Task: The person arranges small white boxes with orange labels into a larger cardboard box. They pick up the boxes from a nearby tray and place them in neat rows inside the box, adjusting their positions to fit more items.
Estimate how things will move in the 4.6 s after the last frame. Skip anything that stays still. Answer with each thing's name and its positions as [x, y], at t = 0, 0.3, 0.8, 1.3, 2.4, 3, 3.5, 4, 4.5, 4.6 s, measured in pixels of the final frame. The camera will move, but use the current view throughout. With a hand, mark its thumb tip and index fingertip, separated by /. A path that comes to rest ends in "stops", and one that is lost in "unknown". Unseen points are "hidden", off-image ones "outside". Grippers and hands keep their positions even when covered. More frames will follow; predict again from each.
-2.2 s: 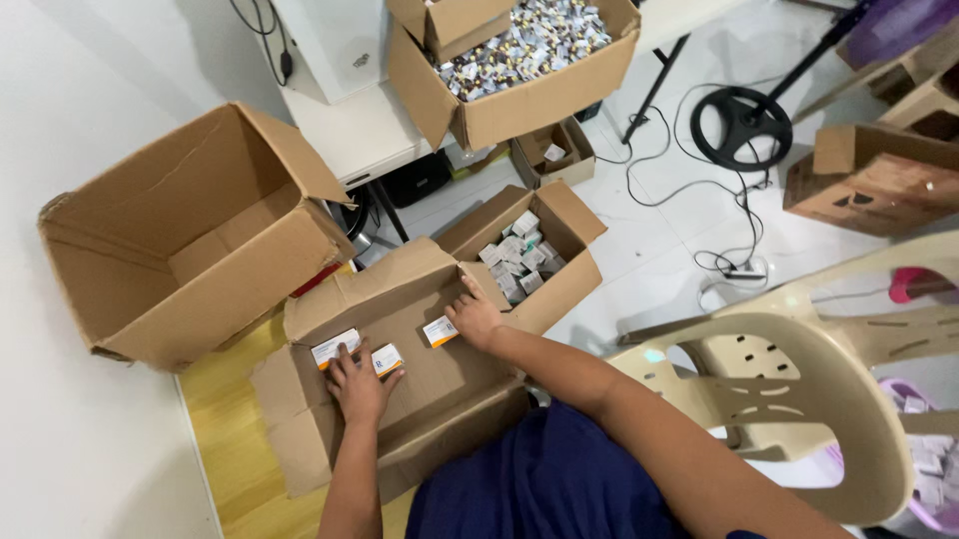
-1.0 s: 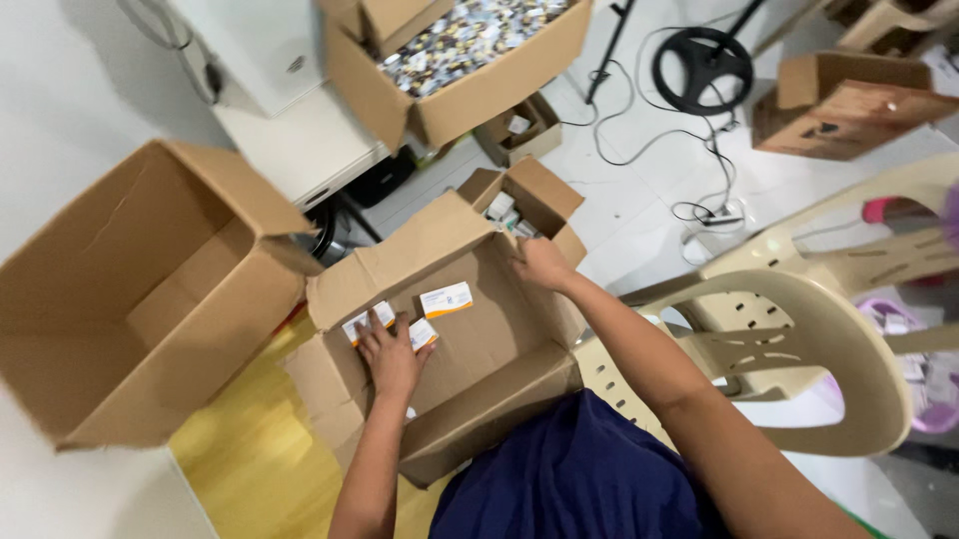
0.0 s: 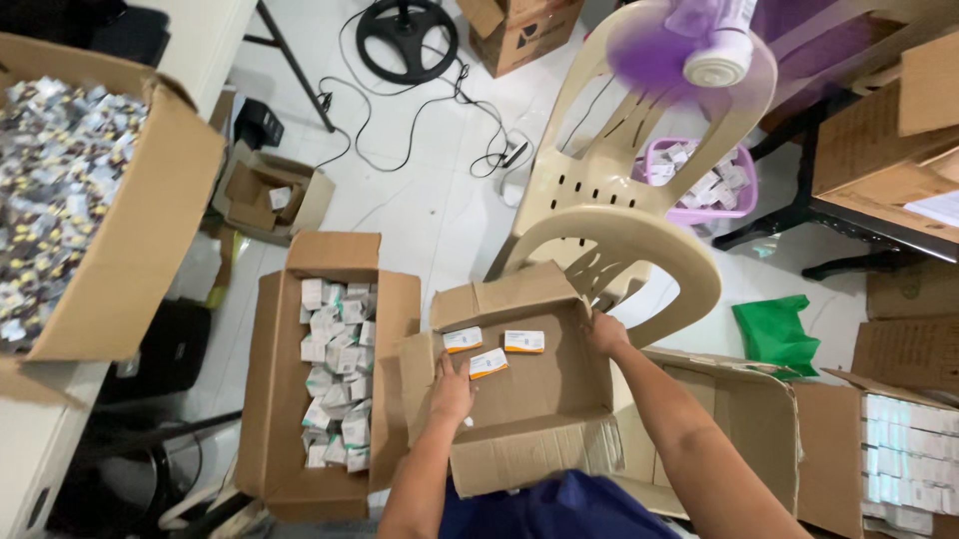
shallow cardboard packing box: [517, 377] [536, 366] [514, 350] stops
small cardboard box of leaflets: outside outside outside outside outside outside [21, 398] outside outside outside
left hand: [476, 387]/[467, 354] [496, 387]/[487, 357] [519, 373]/[509, 343] [501, 355]/[491, 329] outside outside [45, 456]/[26, 458] unknown
right hand: [579, 324]/[592, 315] [606, 331]/[615, 297] [544, 350]/[533, 328] [518, 354]/[505, 327] [340, 289]/[332, 278] [29, 271]/outside [57, 321]/[1, 297] [130, 394]/[73, 401] [41, 401]/[4, 405] [38, 361]/[6, 364]

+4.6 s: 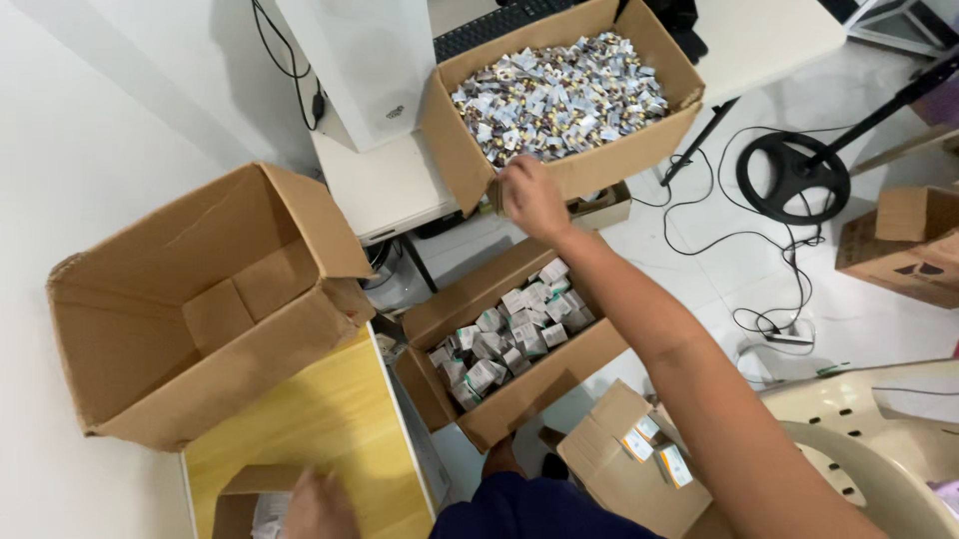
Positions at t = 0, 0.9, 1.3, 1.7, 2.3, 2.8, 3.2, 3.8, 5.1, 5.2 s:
cardboard box full of small vials: [557, 102] [554, 107] [557, 117] [551, 130] [578, 171] [560, 136] [515, 190] [469, 401] [463, 406] [463, 407]
large empty cardboard box: [207, 302] [207, 302] [207, 302] [207, 302] [207, 302] [207, 302] [207, 302] [310, 214] [587, 115] [587, 115]
left hand: [340, 452]/[325, 445] [490, 141]/[484, 105] [489, 163]/[459, 153] [466, 167]/[460, 153] [470, 199]/[466, 183] [462, 163]/[456, 157] [423, 239]/[405, 218] [379, 515]/[352, 504] [373, 521]/[349, 516] [373, 518]/[350, 513]
right hand: [509, 189]/[503, 177] [678, 90]/[694, 67] [679, 101]/[674, 106] [675, 126]/[673, 134] [687, 140]/[703, 149] [666, 95]/[675, 100] [627, 168]/[641, 169] [394, 239]/[388, 218] [565, 266]/[562, 243] [539, 320]/[543, 292]

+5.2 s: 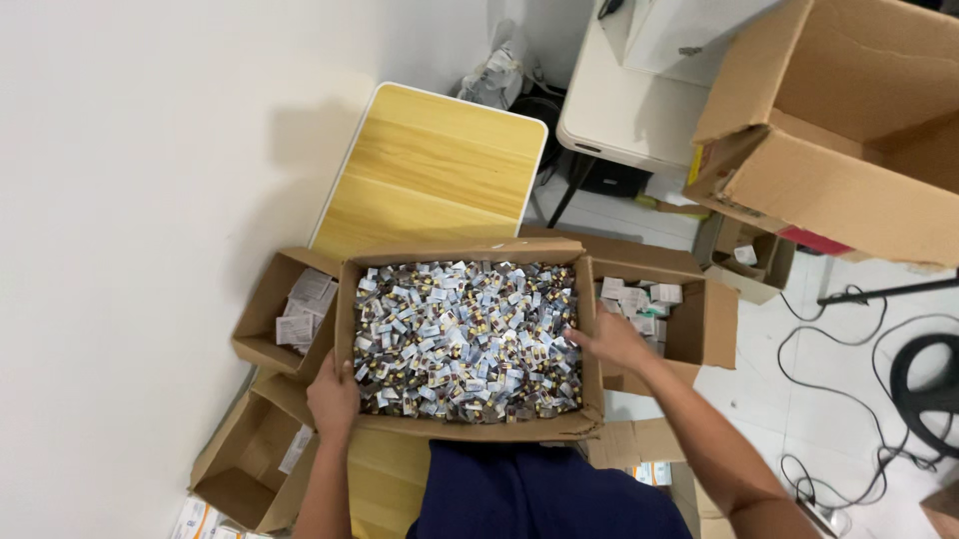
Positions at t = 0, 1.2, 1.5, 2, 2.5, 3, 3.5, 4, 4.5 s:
shallow cardboard packing box: [652, 476] [652, 476] [652, 476] [657, 530] [679, 478] [574, 344] [435, 346] [406, 354] [395, 362]
cardboard box full of small vials: [468, 341] [432, 162] stops
left hand: [347, 361]/[334, 344] [569, 248]/[573, 226] [669, 367]/[680, 352] [629, 465]/[618, 447] [599, 414]/[614, 389] [436, 378]/[435, 328] [365, 466]/[330, 435] [364, 449]/[334, 441] [344, 535]/outside
right hand: [580, 327]/[601, 309] [576, 247]/[584, 225] [681, 395]/[695, 377] outside [726, 520]/outside [694, 348]/[713, 332] [516, 254]/[520, 229] [445, 270]/[435, 246] [368, 445]/[349, 447]

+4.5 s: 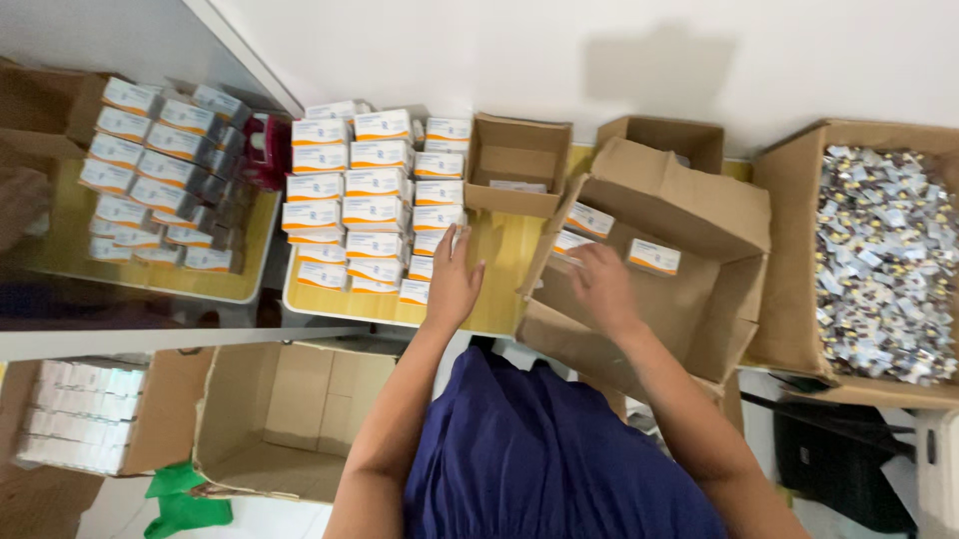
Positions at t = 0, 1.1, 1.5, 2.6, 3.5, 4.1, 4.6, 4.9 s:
small white and orange box: [437, 219] [424, 219] [647, 264] [623, 253] stops
left hand: [481, 264]/[464, 226] [417, 238]/[413, 200] [555, 270]/[566, 229] [574, 265]/[575, 257] [541, 242]/[547, 231] [459, 233]/[459, 219] [380, 218]/[371, 179] [373, 209]/[374, 180]
right hand: [574, 268]/[571, 252] [438, 226]/[446, 221] [666, 278]/[675, 280] [632, 253]/[647, 239] [536, 284]/[535, 275] [531, 178]/[534, 173] [412, 180]/[394, 159] [401, 181]/[393, 160]

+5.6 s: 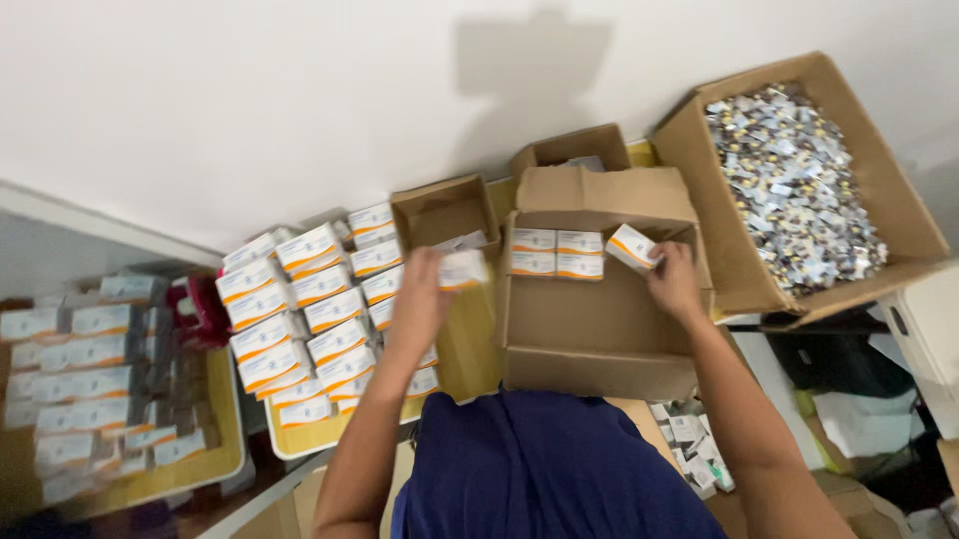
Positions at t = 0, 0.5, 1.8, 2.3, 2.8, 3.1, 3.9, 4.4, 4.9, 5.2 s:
small white and orange box: [632, 249] [613, 246] stops
small white and orange box: [462, 269] [569, 303] [613, 267] [624, 270] stops
small white and orange box: [307, 249] [307, 249] [307, 249] [307, 249] [295, 252] [326, 255] [530, 235] stops
small white and orange box: [270, 367] [270, 367] [270, 367] [270, 367] [273, 363] [261, 369] [529, 299] [569, 280] [585, 240] [575, 236]
left hand: [440, 296]/[439, 256] [550, 307]/[562, 285] [541, 309]/[544, 273] [439, 305]/[413, 269] [307, 348]/[212, 358] [293, 354]/[202, 368] [544, 318]/[510, 255] [588, 312]/[561, 247] [564, 311]/[562, 276] [561, 311]/[562, 282]
right hand: [649, 272]/[652, 255] [626, 260]/[635, 242] [617, 275]/[607, 262] [462, 279]/[460, 271] [323, 267]/[294, 243] [352, 270]/[339, 248] [545, 252]/[538, 234] [572, 285]/[573, 266] [595, 240]/[618, 232] [584, 236]/[609, 224]

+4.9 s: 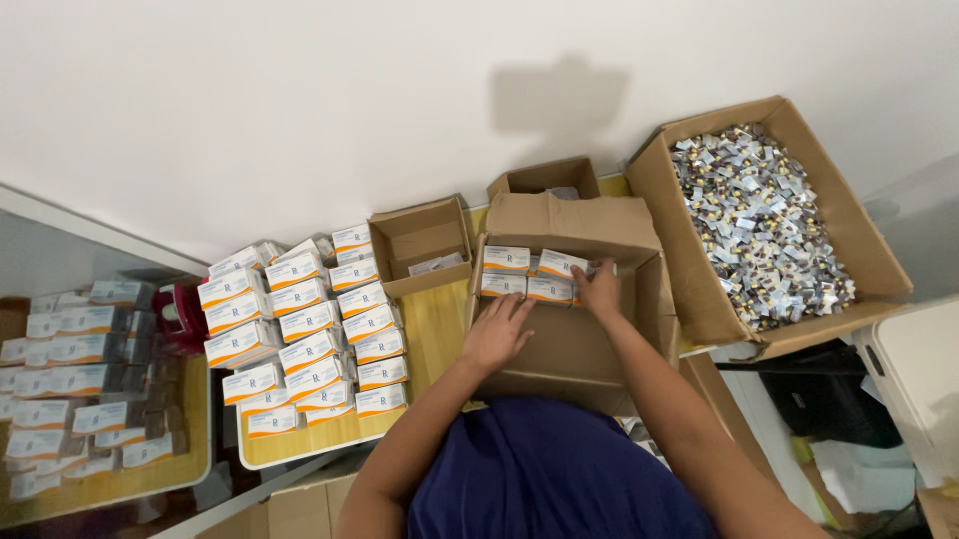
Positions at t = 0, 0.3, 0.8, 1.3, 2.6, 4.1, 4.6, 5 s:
small white and orange box: [238, 343] [238, 343] [238, 343] [361, 300] [598, 270] stops
small white and orange box: [235, 313] [235, 313] [235, 313] [235, 313] [227, 315] [494, 283] [482, 282] [482, 282]
small white and orange box: [228, 287] [228, 287] [228, 287] [228, 287] [228, 287] [228, 287] [234, 276] [530, 279]
left hand: [532, 333]/[531, 298] [528, 332]/[530, 303] [293, 319]/[208, 321] [375, 310]/[305, 286] [298, 300]/[227, 302] [311, 286]/[243, 287] [273, 274]/[193, 273] [530, 326]/[511, 262]
right hand: [572, 266]/[595, 260] [560, 262]/[585, 251] [448, 272]/[454, 247] [390, 314]/[394, 293] [563, 270]/[572, 255] [516, 289]/[527, 282] [525, 292]/[540, 274] [537, 285]/[550, 273]

